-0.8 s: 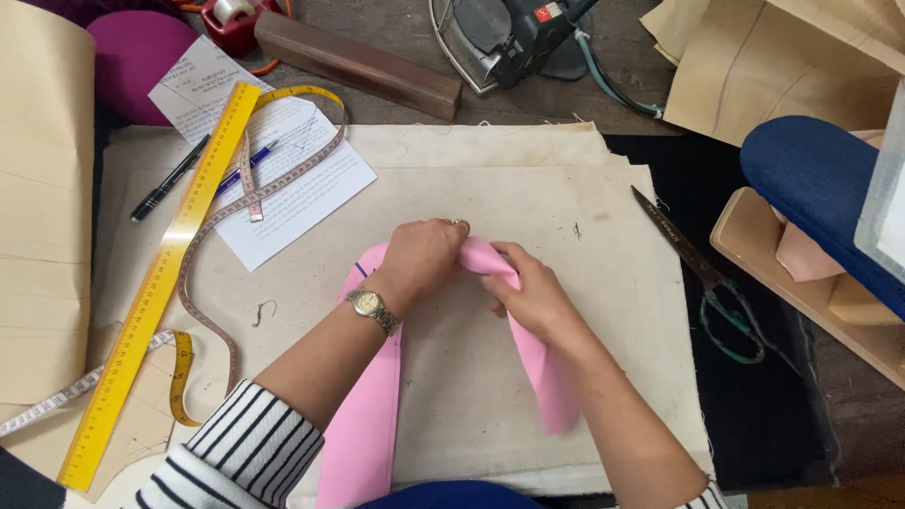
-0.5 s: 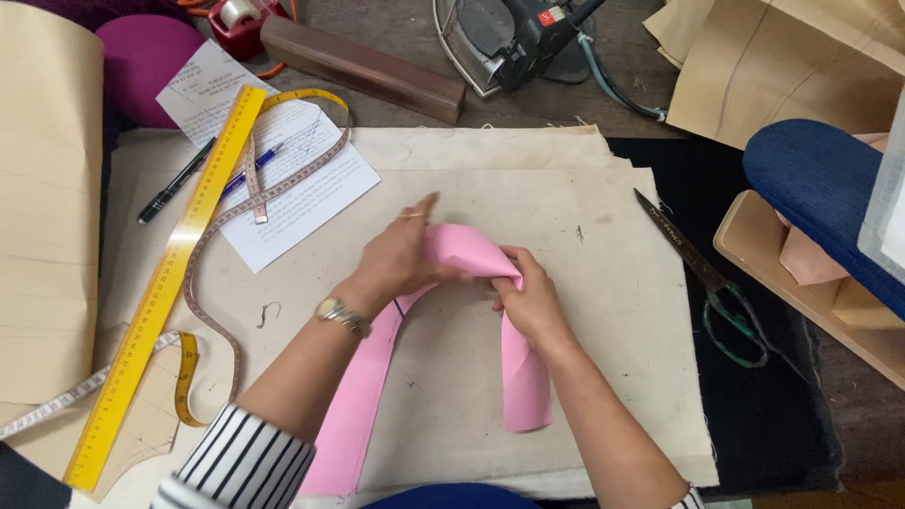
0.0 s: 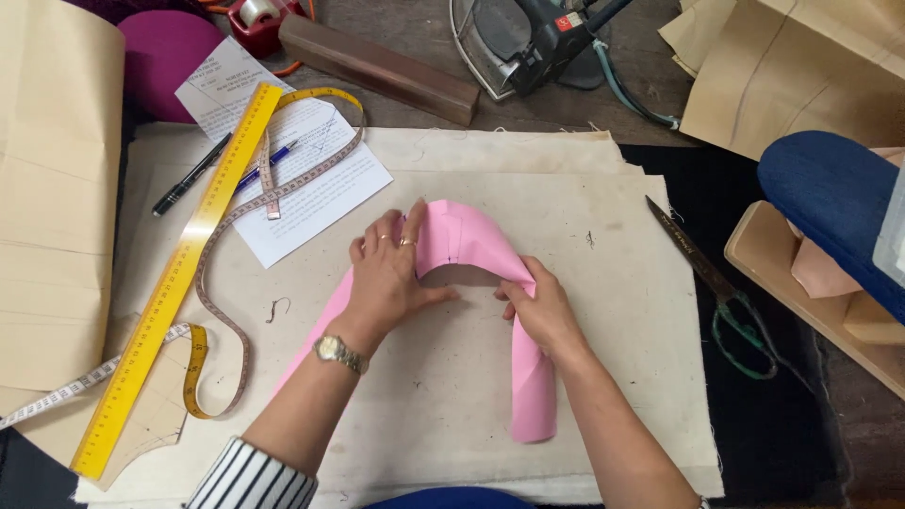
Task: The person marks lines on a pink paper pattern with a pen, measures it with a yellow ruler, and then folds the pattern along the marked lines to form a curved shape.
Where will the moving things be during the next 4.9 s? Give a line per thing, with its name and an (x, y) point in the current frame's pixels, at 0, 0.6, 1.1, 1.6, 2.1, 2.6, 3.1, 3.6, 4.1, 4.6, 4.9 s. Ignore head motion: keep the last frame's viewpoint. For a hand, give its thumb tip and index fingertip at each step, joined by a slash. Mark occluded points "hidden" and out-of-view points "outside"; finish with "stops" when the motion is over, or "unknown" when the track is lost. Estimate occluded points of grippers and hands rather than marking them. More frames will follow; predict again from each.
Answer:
curved pink paper pattern: (452, 233) (466, 233) (468, 242) (475, 261) (470, 240) (478, 245) (480, 282) (464, 284) (474, 282) (482, 265) (476, 257)
left hand: (454, 296)/(419, 201) (476, 280)/(459, 181) (472, 286)/(462, 200) (486, 323)/(463, 229) (475, 276)/(453, 234) (489, 287)/(480, 216) (493, 258)/(490, 239) (484, 264)/(487, 235) (489, 329)/(468, 243) (464, 281)/(465, 253) (455, 268)/(454, 238)
right hand: (510, 285)/(510, 261) (523, 290)/(513, 271) (529, 284)/(517, 265) (539, 286)/(521, 271) (527, 284)/(516, 261) (513, 307)/(498, 254) (518, 298)/(520, 233) (470, 330)/(479, 229) (508, 305)/(494, 255) (495, 304)/(506, 256) (509, 308)/(523, 273)

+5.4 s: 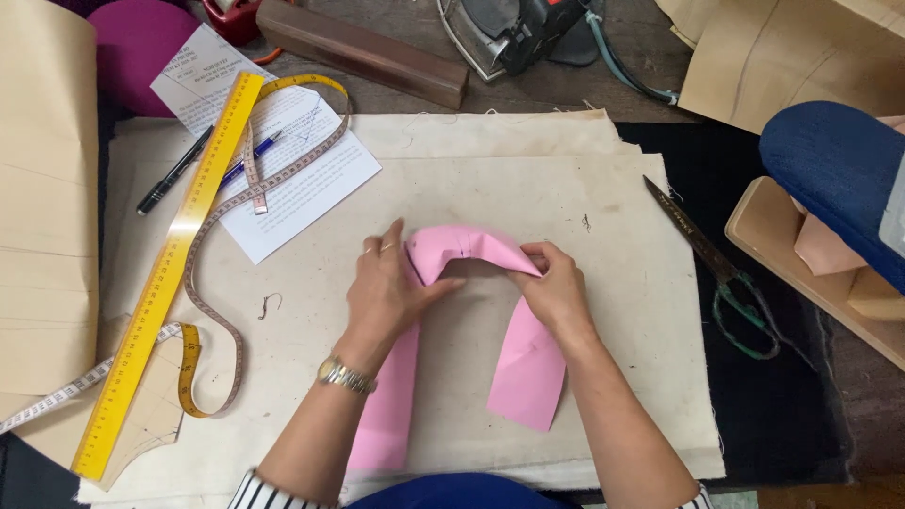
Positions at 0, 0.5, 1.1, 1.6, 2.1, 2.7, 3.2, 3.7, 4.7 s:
curved pink paper pattern: (452, 242) (453, 234) (457, 224) (463, 225) (470, 224) (473, 217) (483, 218) (485, 212) (482, 240)
left hand: (461, 288)/(397, 223) (401, 357)/(379, 311) (408, 331)/(380, 296) (427, 368)/(441, 348) (454, 415)/(449, 405) (462, 386)/(467, 385) (462, 374)/(467, 383) (499, 387)/(460, 382) (418, 285)/(411, 220)
right hand: (508, 275)/(519, 251) (512, 274)/(515, 261) (505, 274)/(529, 253) (515, 272)/(540, 253) (528, 267)/(554, 250) (531, 260)/(556, 248) (534, 267)/(573, 251) (536, 263)/(566, 252) (522, 277)/(530, 202)

